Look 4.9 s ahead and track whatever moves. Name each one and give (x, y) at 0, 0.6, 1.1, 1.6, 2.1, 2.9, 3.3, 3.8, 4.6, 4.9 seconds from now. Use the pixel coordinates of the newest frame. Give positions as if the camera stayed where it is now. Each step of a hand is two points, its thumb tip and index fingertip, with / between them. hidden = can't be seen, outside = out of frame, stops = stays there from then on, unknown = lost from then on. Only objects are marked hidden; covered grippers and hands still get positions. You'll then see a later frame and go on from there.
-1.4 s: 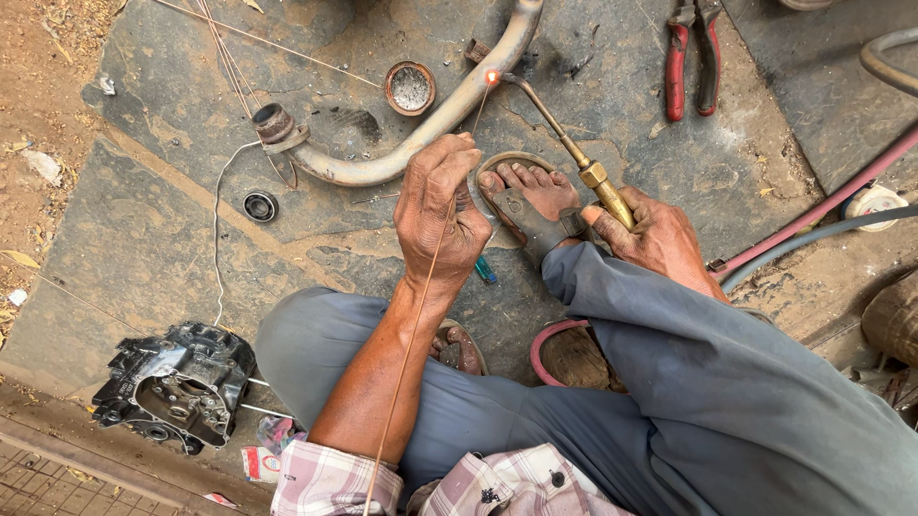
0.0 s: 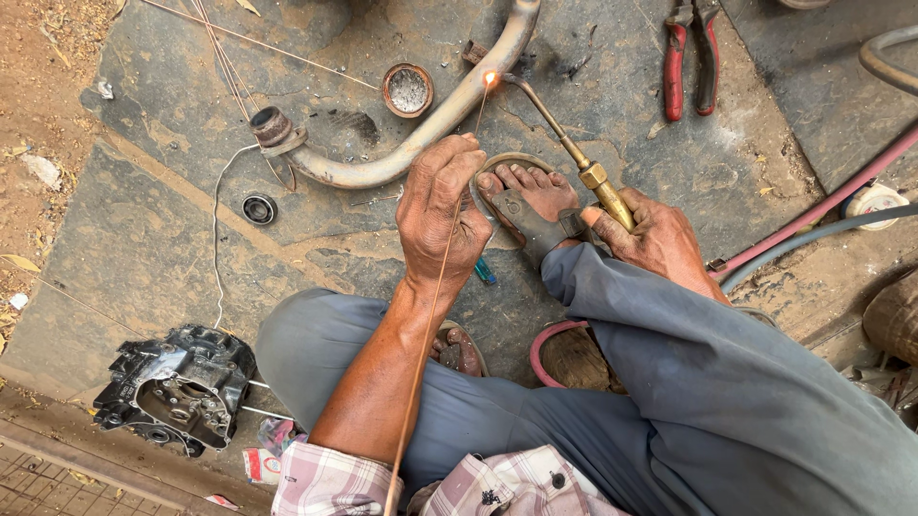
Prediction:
thin copper-coloured filler rod: (433, 304) (434, 300) (438, 298) (437, 298) (440, 300) (446, 300) (448, 301) stops
left hand: (469, 181)/(475, 153) (472, 179)/(478, 151) (468, 180)/(479, 151) (475, 178)/(481, 152) (476, 178)/(483, 150) (476, 178)/(486, 147) (486, 174)/(487, 147) stops

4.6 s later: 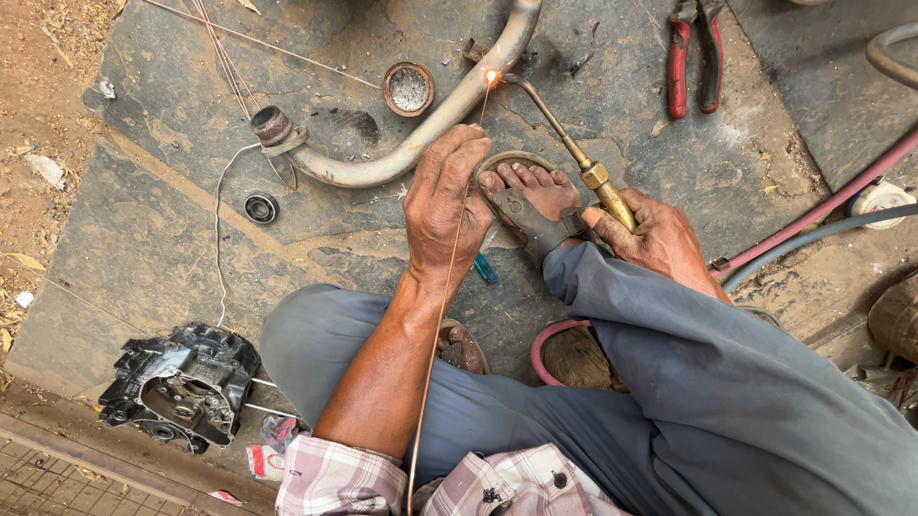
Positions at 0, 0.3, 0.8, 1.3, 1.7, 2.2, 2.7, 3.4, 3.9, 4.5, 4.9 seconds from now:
brass gas welding torch: (592, 172) (593, 173) (593, 172) (594, 172) (595, 171) (594, 172) (596, 171) (594, 173) (595, 174) (617, 169) (598, 177)
thin copper-coloured filler rod: (445, 297) (448, 296) (456, 291) (465, 285) (469, 287) (468, 287) (466, 284) (469, 281) (473, 279) (476, 274) (441, 264)
right hand: (587, 218)/(600, 208) (588, 217)/(607, 221) (588, 218)/(606, 222) (589, 218)/(607, 222) (589, 217)/(609, 225) (590, 217)/(609, 226) (590, 219)/(610, 228) (589, 217)/(610, 226) (590, 219)/(605, 220) (600, 225)/(612, 218) (590, 238)/(610, 236)

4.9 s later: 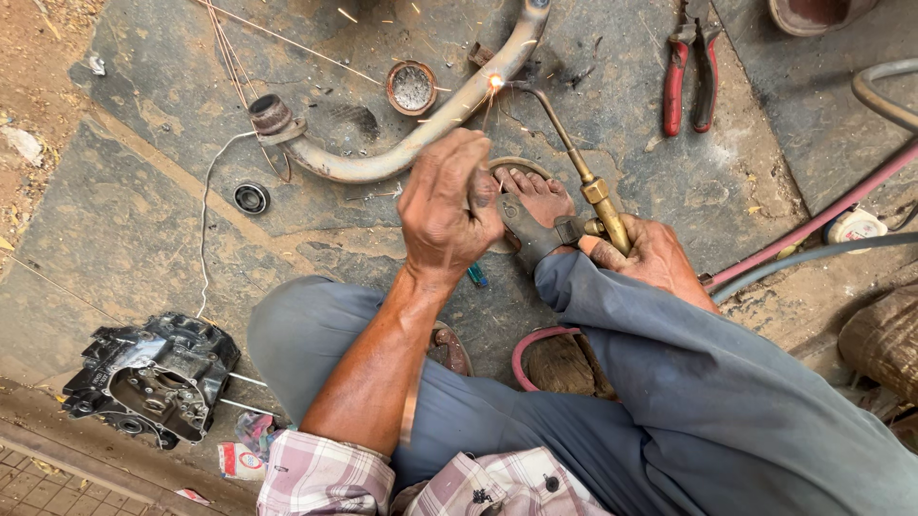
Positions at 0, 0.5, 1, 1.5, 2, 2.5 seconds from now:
thin copper-coloured filler rod: (433, 264) (420, 261) (422, 251) stops

